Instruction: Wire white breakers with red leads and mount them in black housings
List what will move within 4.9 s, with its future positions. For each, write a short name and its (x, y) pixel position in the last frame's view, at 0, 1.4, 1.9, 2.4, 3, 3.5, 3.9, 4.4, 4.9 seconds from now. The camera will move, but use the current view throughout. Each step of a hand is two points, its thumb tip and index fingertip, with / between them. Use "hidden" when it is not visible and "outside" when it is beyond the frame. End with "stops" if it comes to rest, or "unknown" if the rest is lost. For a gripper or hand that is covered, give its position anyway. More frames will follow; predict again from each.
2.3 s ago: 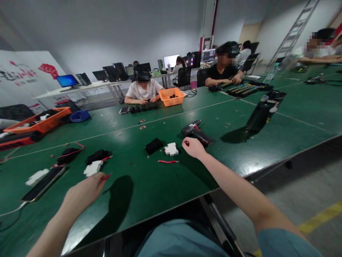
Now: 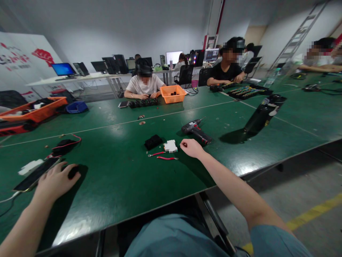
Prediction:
short red lead: (157, 153) (157, 153) (157, 153) (156, 150) (154, 148) (151, 150) (146, 146) (144, 145) (147, 147)
short red lead: (167, 158) (167, 158) (167, 158) (167, 158) (166, 157) (175, 136) stops
white breaker with orange switch: (170, 146) (170, 146) (170, 147) (172, 145) (169, 139) (169, 139) (167, 139) (164, 143) (161, 144)
black housing with red lead: (73, 171) (61, 176) stops
left hand: (79, 172)/(77, 165) (145, 155)/(148, 156) (145, 156)/(148, 156) (148, 159)/(152, 156) (149, 160)/(154, 156) (147, 157)/(150, 156) (142, 152)/(145, 152) (142, 149)/(145, 152) (146, 153)/(147, 154)
right hand: (181, 145)/(182, 147) (165, 164)/(159, 152) (170, 152)/(166, 143) (172, 151)/(169, 139) (168, 157)/(165, 153) (177, 137)/(178, 139) (169, 147)/(167, 137) (168, 149)/(163, 139) (167, 147)/(164, 139)

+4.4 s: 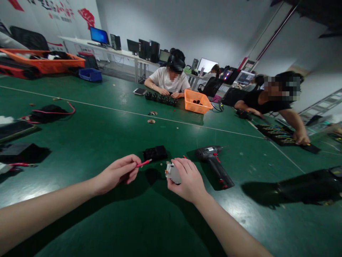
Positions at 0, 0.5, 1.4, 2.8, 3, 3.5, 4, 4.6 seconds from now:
short red lead: (143, 164) (142, 172) (142, 176) (148, 177) (148, 180) (146, 179) (143, 179) (141, 179)
white breaker with orange switch: (173, 173) (168, 173) (166, 172) (166, 176) (167, 177) (165, 176) stops
left hand: (137, 165)/(139, 168) (141, 173)/(141, 173) (140, 177)/(144, 177) (140, 177)/(145, 174) (142, 179)/(147, 177) (144, 178)/(146, 177) (142, 180)/(145, 176) (142, 177)/(143, 177)
right hand: (172, 177)/(171, 159) (172, 173)/(173, 161) (172, 168)/(173, 164) (167, 178)/(165, 173) (167, 180)/(165, 173) (165, 181)/(164, 168) (169, 182)/(167, 171) (169, 179)/(167, 174)

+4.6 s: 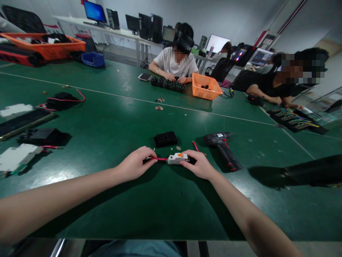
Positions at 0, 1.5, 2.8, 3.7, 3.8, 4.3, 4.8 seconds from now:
left hand: (156, 160)/(156, 161) (156, 158)/(158, 158) (155, 160)/(157, 162) (155, 160)/(157, 161) (155, 160)/(157, 161) (156, 163)/(156, 164) (158, 167)/(158, 160)

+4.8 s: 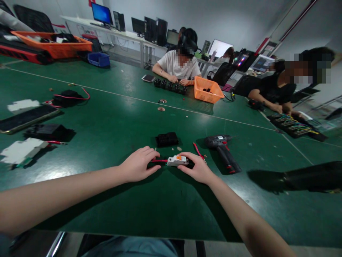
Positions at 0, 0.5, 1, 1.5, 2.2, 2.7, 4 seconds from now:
short red lead: (159, 161) (160, 160) (158, 161) (163, 161) hidden hidden (166, 158)
left hand: (159, 166)/(159, 159) (159, 162)/(159, 162) (160, 167)/(162, 156) (165, 168)/(167, 154) (173, 172)/(172, 158) (173, 167)/(167, 163) (172, 164)/(168, 160)
right hand: (179, 167)/(178, 156) (179, 166)/(177, 161) (179, 169)/(177, 157) (219, 148)/(224, 146) (217, 149)/(225, 153) unknown

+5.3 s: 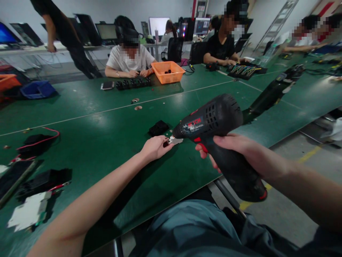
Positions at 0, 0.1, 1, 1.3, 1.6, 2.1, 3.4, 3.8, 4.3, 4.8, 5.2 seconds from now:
short red lead: (188, 122) (188, 122) (188, 122) (188, 122) (188, 122) (188, 122) (185, 125) (185, 125) (185, 126) (182, 130) (184, 136)
white breaker with orange switch: (175, 140) (176, 139) (171, 142) (170, 143) (170, 144) (170, 144) (168, 147) stops
left hand: (173, 144)/(167, 147) (173, 144)/(166, 147) (173, 146)/(172, 135) (165, 156)/(163, 138) (157, 157)/(151, 157) (157, 152)/(153, 156) (164, 149)/(167, 145) (169, 149)/(168, 146) stops

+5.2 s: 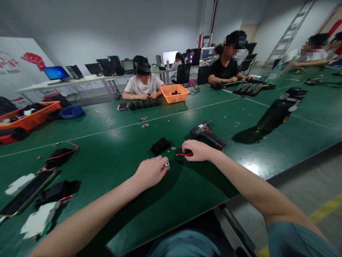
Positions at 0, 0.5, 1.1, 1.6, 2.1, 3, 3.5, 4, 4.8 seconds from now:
short red lead: (183, 154) (183, 153) (177, 159) (171, 159) (170, 160) (175, 160) (177, 160) (177, 159) (176, 157)
right hand: (186, 157)/(185, 154) (186, 154)/(186, 154) (180, 161)/(180, 161) (175, 160)/(173, 159) (174, 160)/(173, 160) (181, 161)/(178, 157) (184, 157)/(184, 157) (185, 156)/(184, 156) (182, 155)/(181, 154)

